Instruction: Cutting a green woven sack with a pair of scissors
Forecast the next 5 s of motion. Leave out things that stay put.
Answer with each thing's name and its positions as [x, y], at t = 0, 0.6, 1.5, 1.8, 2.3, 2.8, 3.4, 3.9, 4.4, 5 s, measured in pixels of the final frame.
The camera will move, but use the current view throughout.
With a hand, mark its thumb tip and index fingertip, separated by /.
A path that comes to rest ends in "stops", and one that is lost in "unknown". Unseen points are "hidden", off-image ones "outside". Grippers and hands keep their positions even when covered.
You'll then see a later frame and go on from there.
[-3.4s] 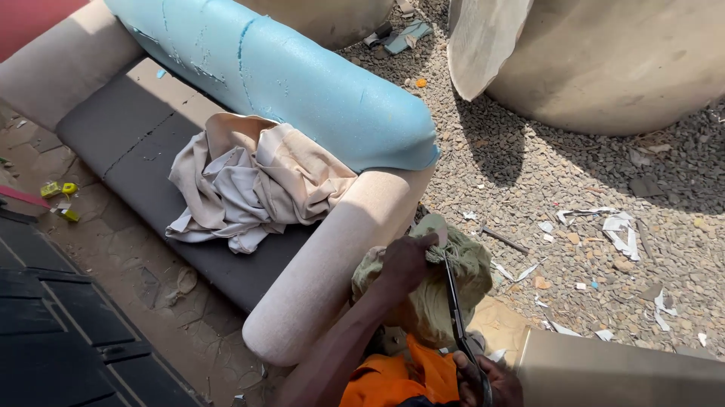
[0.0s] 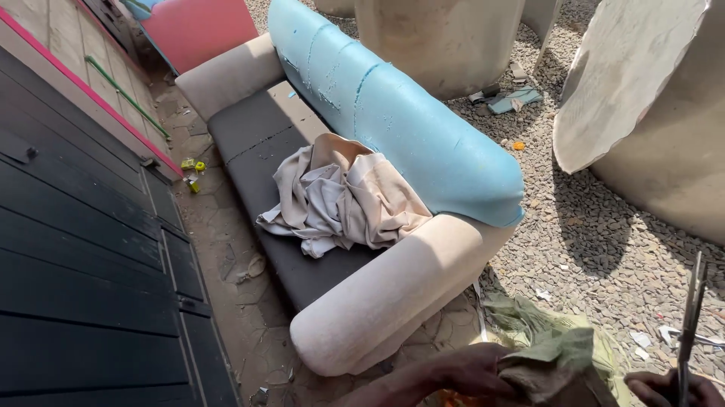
green woven sack: [555, 360] outside [521, 380] [509, 359] [512, 377] [502, 355] [501, 329] [498, 318] [487, 338] [485, 338]
black-handled scissors: hidden [539, 399] [661, 366] [657, 349] outside outside [494, 406] [513, 393] [519, 394] [552, 357]
left hand: [517, 388]/[519, 381] [467, 405]/outside [482, 346]/[475, 339] [486, 387]/[485, 374] [492, 370]/[483, 376] [485, 325]/[485, 329] [492, 325]/[491, 333] [521, 326]/[524, 328] [514, 339]/[515, 340] [491, 332]/[491, 339]

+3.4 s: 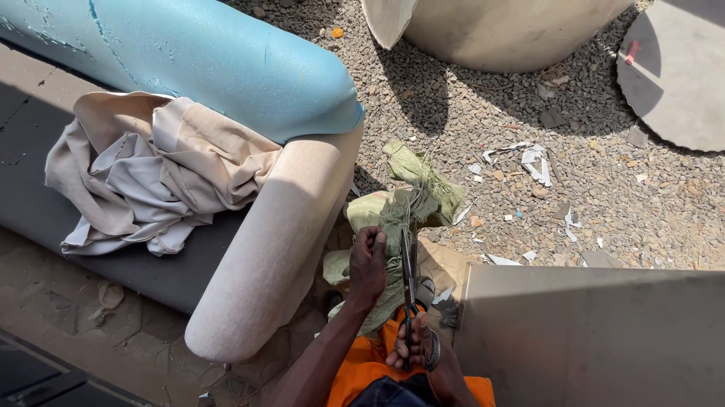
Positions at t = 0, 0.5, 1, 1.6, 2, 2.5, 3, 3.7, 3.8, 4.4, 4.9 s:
green woven sack: [391, 232] [385, 228] [383, 248] [382, 251] [350, 253] [376, 256] [330, 264] [410, 306] [396, 298] [487, 195] [575, 131]
black-handled scissors: [409, 296] [418, 278] [423, 280] [436, 238] [474, 225] [512, 229] [594, 241] [414, 258] [420, 261] [663, 100] outside
left hand: [383, 234]/[385, 240] [405, 226]/[408, 223] [404, 238]/[405, 237] [384, 244]/[387, 248] [342, 233]/[346, 238] [298, 225]/[307, 228] [289, 223]/[293, 236] [381, 298]/[389, 266] [353, 279]/[355, 250] [369, 170]/[348, 186] [396, 31]/[408, 32]
right hand: [424, 312]/[399, 336] [422, 314]/[409, 328] [429, 303]/[418, 325] [400, 272]/[418, 265] [421, 262]/[442, 259] [469, 253]/[487, 255] [556, 272]/[584, 279] [432, 282]/[434, 269] [439, 291]/[440, 280] [645, 153]/[672, 148] outside

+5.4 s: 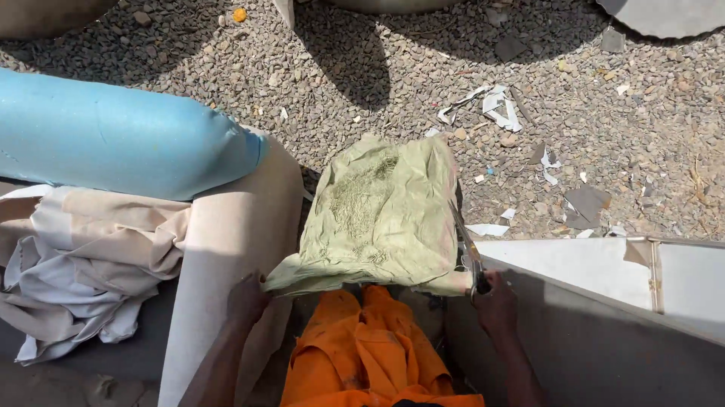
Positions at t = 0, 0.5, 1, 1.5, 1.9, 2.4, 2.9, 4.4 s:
green woven sack: [379, 215] [368, 208] [370, 209] [381, 213] [381, 217] [383, 220] [379, 222] [378, 232]
black-handled scissors: [469, 249] [381, 253] [387, 272] [363, 331] [344, 374] [350, 369] [356, 359] [400, 285]
left hand: [272, 288]/[264, 282] [389, 276]/[383, 285] [373, 274]/[375, 279] [378, 289]/[352, 294] [375, 304]/[350, 303] [375, 310]/[359, 319] [371, 319]/[357, 326] [350, 347]/[338, 353]
right hand: [464, 284]/[482, 275] [383, 278]/[396, 272] [365, 290]/[376, 292] unknown

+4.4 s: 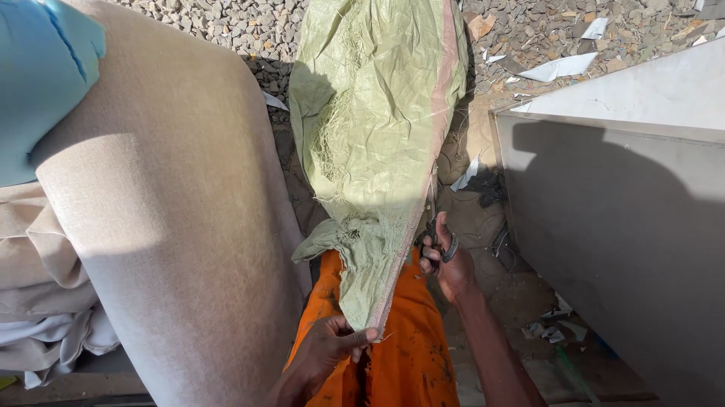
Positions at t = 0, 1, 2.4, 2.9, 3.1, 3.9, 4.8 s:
green woven sack: [376, 141] [362, 112] [376, 113] [385, 114] [391, 127] [384, 133] [383, 132]
black-handled scissors: [434, 215] [405, 241] [415, 250] [426, 262] [434, 254] [435, 232] [432, 198]
left hand: [377, 334]/[362, 347] [385, 190]/[393, 194] [410, 176]/[392, 191] [417, 190]/[415, 198] [425, 211]/[419, 238] [406, 237]/[402, 264] [370, 257]/[359, 274]
right hand: [443, 222]/[424, 241] [410, 256]/[401, 279] [423, 273]/[404, 290] [452, 278]/[401, 297] [461, 262]/[413, 287] [456, 237]/[417, 265] [446, 202]/[413, 224]

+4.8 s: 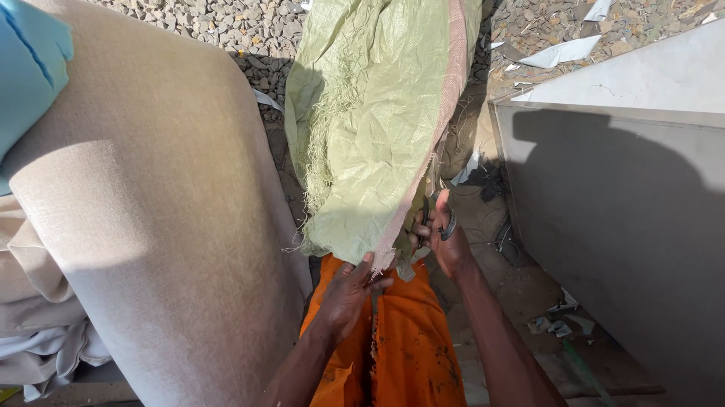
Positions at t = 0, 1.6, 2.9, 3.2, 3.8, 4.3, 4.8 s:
green woven sack: [379, 124] [378, 107] [381, 121] [378, 117] [367, 96] [343, 68] [352, 66]
black-handled scissors: [433, 192] [406, 226] [446, 177] [458, 157] [427, 219] [425, 202] [453, 155]
left hand: [369, 255]/[358, 273] [368, 163]/[386, 168] [349, 200]/[388, 199] [335, 208]/[376, 203] [403, 189]/[402, 177] [380, 101]/[389, 158] [382, 99]/[407, 162]
right hand: [447, 196]/[414, 219] [439, 246]/[381, 271] [466, 180]/[432, 212] [477, 161]/[439, 196] [442, 251]/[421, 271] [453, 234]/[398, 249] [478, 190]/[424, 201]

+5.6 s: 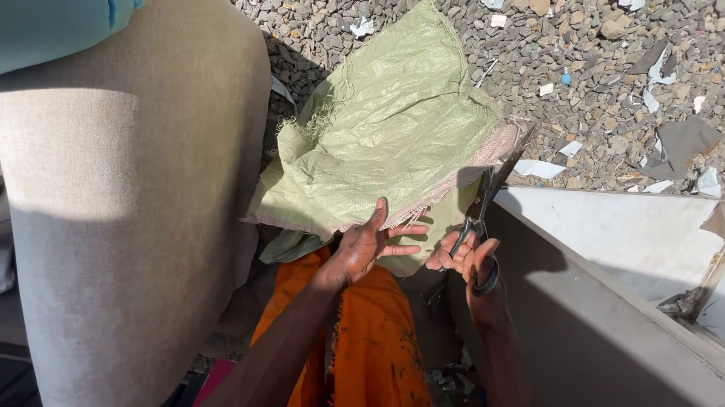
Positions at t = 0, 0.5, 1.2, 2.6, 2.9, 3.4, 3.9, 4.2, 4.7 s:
green woven sack: [385, 141] [364, 146] [356, 147] [359, 146] [355, 150] [351, 142] [344, 143] [341, 146] [333, 149]
black-handled scissors: [480, 208] [437, 252] [420, 276] [428, 101] [436, 203] [410, 285] [361, 276] [357, 280] [361, 284]
left hand: [377, 197]/[391, 217] [355, 193]/[366, 181] [399, 200]/[396, 209] [342, 225]/[335, 238] [394, 200]/[393, 199] [360, 191]/[345, 180] [359, 210]/[339, 199] [354, 227]/[326, 227] [347, 249]/[320, 241]
right hand: [496, 241]/[443, 246] [441, 281]/[424, 311] [437, 304]/[395, 315] [422, 153]/[427, 143] [417, 232]/[427, 220] [404, 321]/[388, 329] [375, 295]/[331, 317] [363, 307]/[341, 322] [379, 300]/[349, 319]

